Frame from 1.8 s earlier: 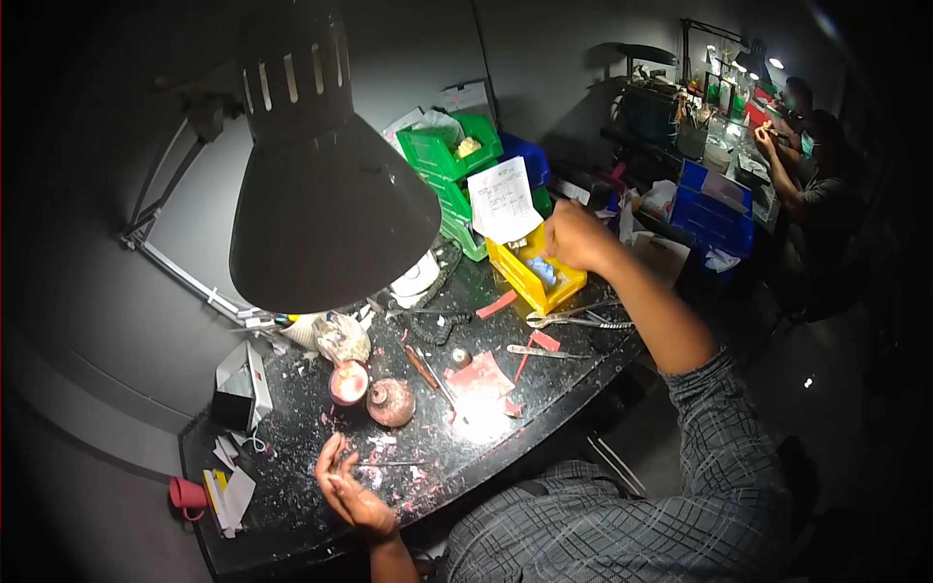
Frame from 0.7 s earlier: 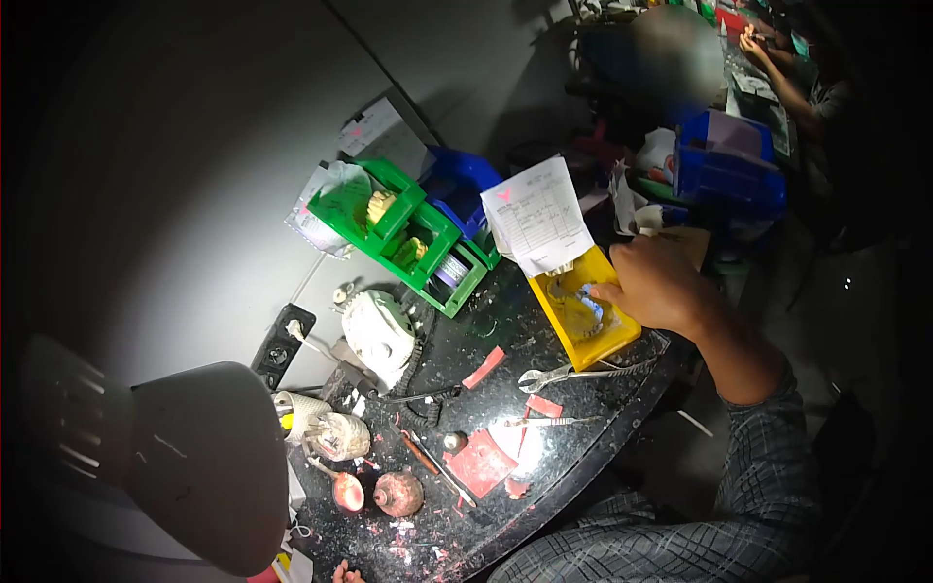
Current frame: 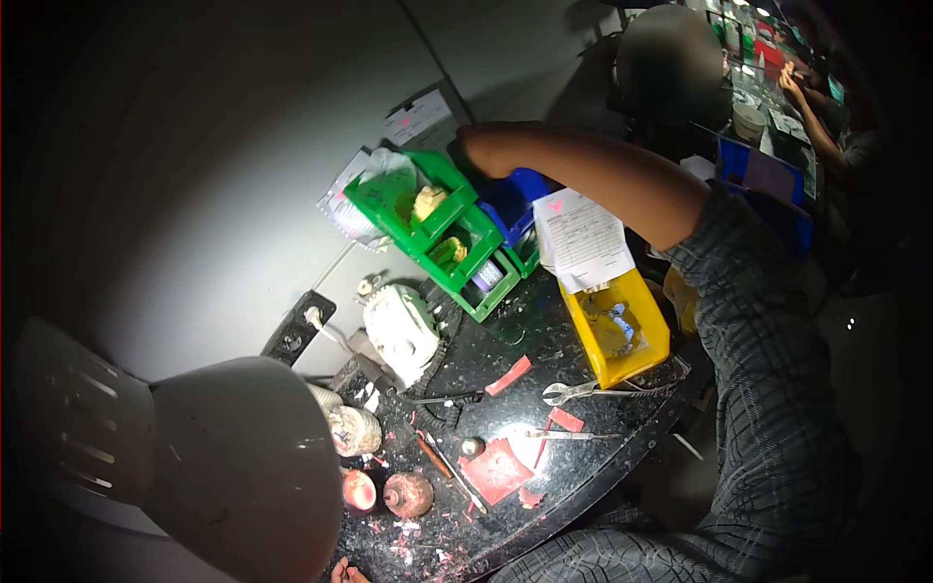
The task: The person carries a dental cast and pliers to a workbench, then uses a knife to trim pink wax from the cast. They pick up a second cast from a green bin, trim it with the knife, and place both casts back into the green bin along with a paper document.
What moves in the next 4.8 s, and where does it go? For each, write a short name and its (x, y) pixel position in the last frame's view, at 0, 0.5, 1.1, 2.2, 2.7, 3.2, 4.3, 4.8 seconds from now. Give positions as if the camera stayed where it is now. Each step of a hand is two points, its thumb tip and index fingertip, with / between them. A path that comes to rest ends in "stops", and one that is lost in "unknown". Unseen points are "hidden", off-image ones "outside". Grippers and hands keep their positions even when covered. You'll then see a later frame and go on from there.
blue dental cast: hidden hidden (500, 157) (426, 562) (441, 557) stops
right hand: (484, 167)/(478, 166) (495, 174)/(475, 175) (508, 156)/(517, 141) (450, 569)/(410, 564) (454, 567)/(422, 558) (454, 572)/(421, 560) (442, 565)/(425, 555) (445, 570)/(433, 556)

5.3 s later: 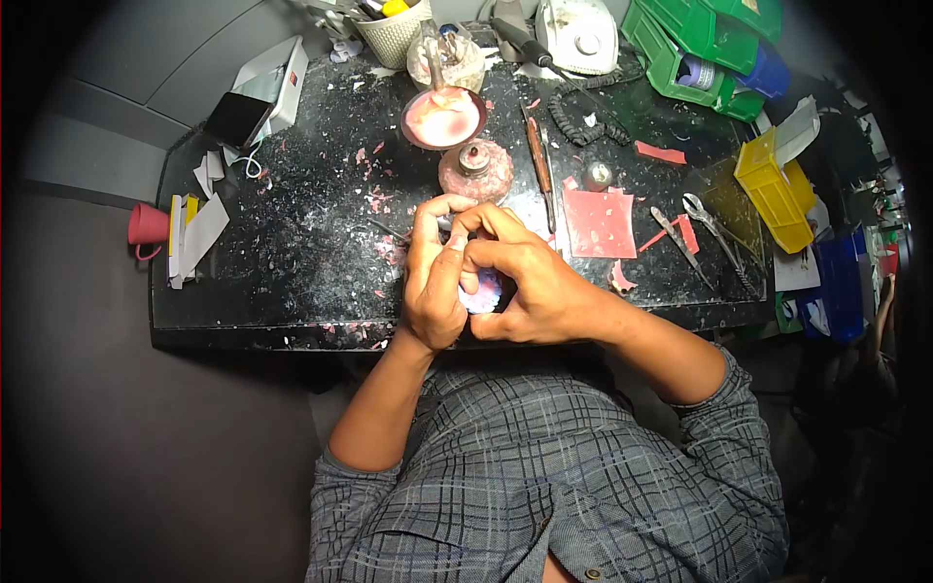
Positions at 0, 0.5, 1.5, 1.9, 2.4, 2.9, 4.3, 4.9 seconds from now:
yellow plastic bin: (774, 191) (774, 191) (774, 191) (774, 191) (774, 191) (771, 208) (779, 217) (779, 217)
blue dental cast: (480, 290) (478, 288) (554, 273) (824, 96) (767, 73) hidden hidden hidden
yellow dental cast: hidden hidden (711, 39) (711, 39) (711, 39) (711, 39) hidden (696, 105)
left hand: (453, 236)/(469, 206) (456, 228)/(467, 197) (523, 219)/(557, 191) (432, 251)/(477, 191) (320, 252)/(364, 219) (326, 251)/(342, 216) (338, 277)/(331, 244) (445, 312)/(414, 242)
right hand: (478, 313)/(483, 281) (481, 313)/(485, 279) (585, 315)/(588, 275) (820, 119)/(825, 107) (783, 63)/(784, 56) (798, 212)/(802, 204) (732, 45)/(727, 38) (714, 141)/(710, 123)

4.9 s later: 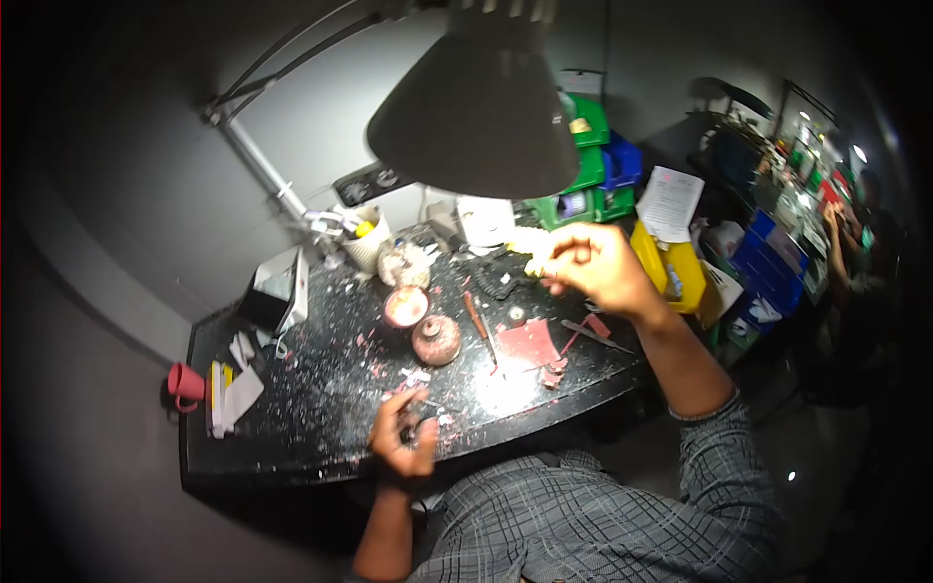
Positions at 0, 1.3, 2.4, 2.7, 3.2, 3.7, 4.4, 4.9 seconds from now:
yellow dental cast: (531, 248) (442, 407) (437, 391) (439, 388) (434, 396) (435, 401) stops
left hand: (429, 420)/(402, 381) (420, 376)/(444, 392) (466, 401)/(430, 358) (461, 402)/(426, 357) (422, 388)/(432, 353) (412, 381)/(443, 371) (416, 386)/(444, 388) (416, 385)/(443, 386)
right hand: (546, 262)/(543, 252) (451, 417)/(443, 399) (445, 374)/(437, 359) (447, 371)/(439, 356) (443, 389)/(439, 371) (444, 404)/(444, 386) stops

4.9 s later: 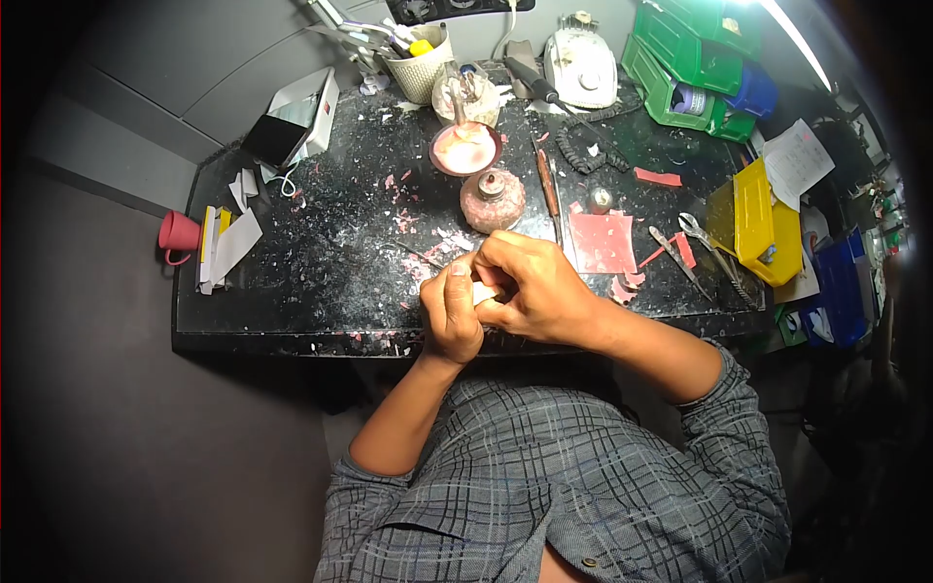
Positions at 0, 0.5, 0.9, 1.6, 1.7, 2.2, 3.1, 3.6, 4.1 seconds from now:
yellow dental cast: (483, 293) (484, 294) (475, 286) (552, 297) (552, 299) (549, 301) (435, 256) (446, 292) (460, 294)
small pink wax denture piece: hidden hidden hidden (598, 282) (577, 291) (566, 295) hidden hidden hidden
wooden-handled wax knife: (548, 185) (548, 185) (548, 185) (548, 185) (548, 185) (548, 185) (547, 182) (567, 163) (567, 251)
left hand: (457, 261)/(492, 269) (457, 262)/(489, 267) (450, 258)/(481, 228) (581, 338)/(555, 262) (581, 338)/(556, 263) (575, 338)/(550, 264) (441, 258)/(441, 250) (469, 292)/(443, 290) (479, 294)/(474, 254)
right hand: (483, 299)/(499, 272) (481, 301)/(498, 272) (501, 284)/(504, 253) (608, 298)/(611, 282) (593, 300)/(592, 287) (585, 295)/(580, 290) (555, 206)/(564, 190) (564, 168)/(568, 160) (570, 262)/(563, 242)

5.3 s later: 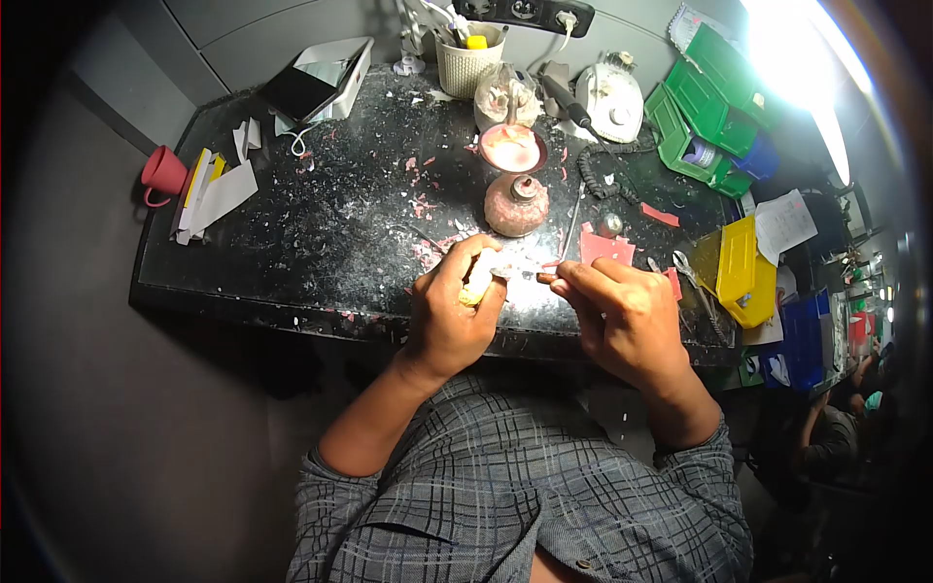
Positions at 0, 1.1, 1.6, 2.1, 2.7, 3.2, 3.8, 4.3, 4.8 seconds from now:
yellow dental cast: (480, 277) (489, 321) (496, 324) (500, 338) (508, 287) (512, 276) (503, 275) stops
wooden-handled wax knife: (553, 273) (534, 308) (570, 325) (569, 328) (572, 305) (572, 303) (573, 285) (574, 280) (572, 275)
left hand: (495, 272)/(497, 240) (523, 323)/(508, 238) (528, 345)/(506, 308) (521, 349)/(513, 318) (522, 325)/(517, 280) (519, 312)/(519, 243) (520, 302)/(511, 242) (519, 302)/(505, 250) (521, 297)/(509, 259)
right hand: (561, 286)/(569, 281) (530, 326)/(531, 281) (559, 334)/(537, 302) (546, 346)/(538, 314) (551, 320)/(538, 294) (547, 309)/(537, 281) (547, 296)/(538, 268) (547, 288)/(541, 258) (546, 285)/(538, 257)

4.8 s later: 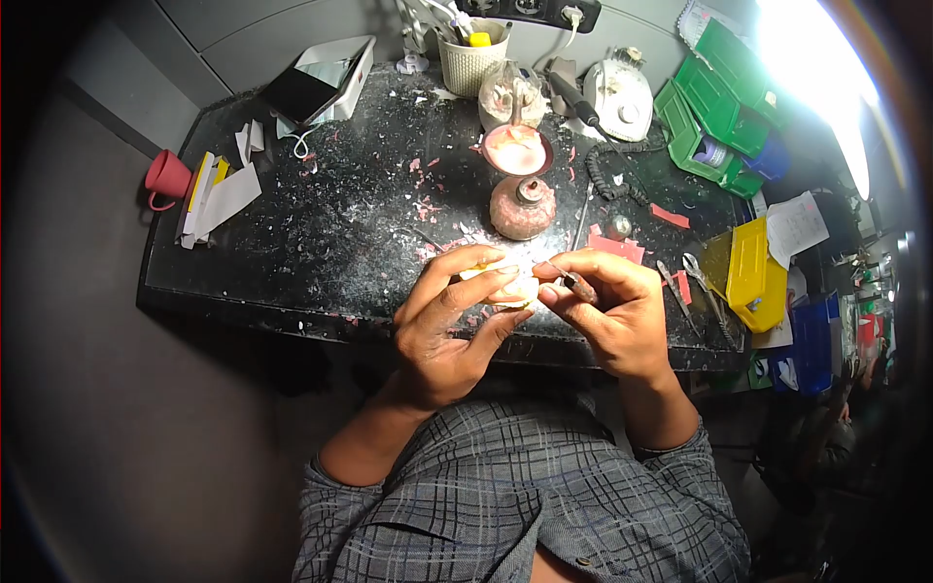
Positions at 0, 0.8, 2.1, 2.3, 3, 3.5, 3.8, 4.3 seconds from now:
yellow dental cast: (504, 284) (504, 285) (482, 271) (482, 264) (481, 260) (481, 263) (477, 258) (486, 287)
wooden-handled wax knife: (577, 286) (577, 285) (720, 379) (571, 263) (566, 232) (561, 240) (550, 268) (532, 305)
left hand: (525, 307)/(512, 269) (524, 309)/(511, 270) (498, 283)/(481, 243) (496, 275)/(479, 236) (502, 279)/(455, 219) (489, 284)/(457, 226) (459, 257)/(463, 209) (465, 274)/(506, 270)
right hand: (551, 294)/(542, 265) (549, 292)/(542, 262) (624, 425)/(604, 349) (546, 273)/(529, 237) (520, 262)/(510, 243) (519, 270)/(508, 250) (520, 279)/(502, 260) (525, 290)/(516, 265)

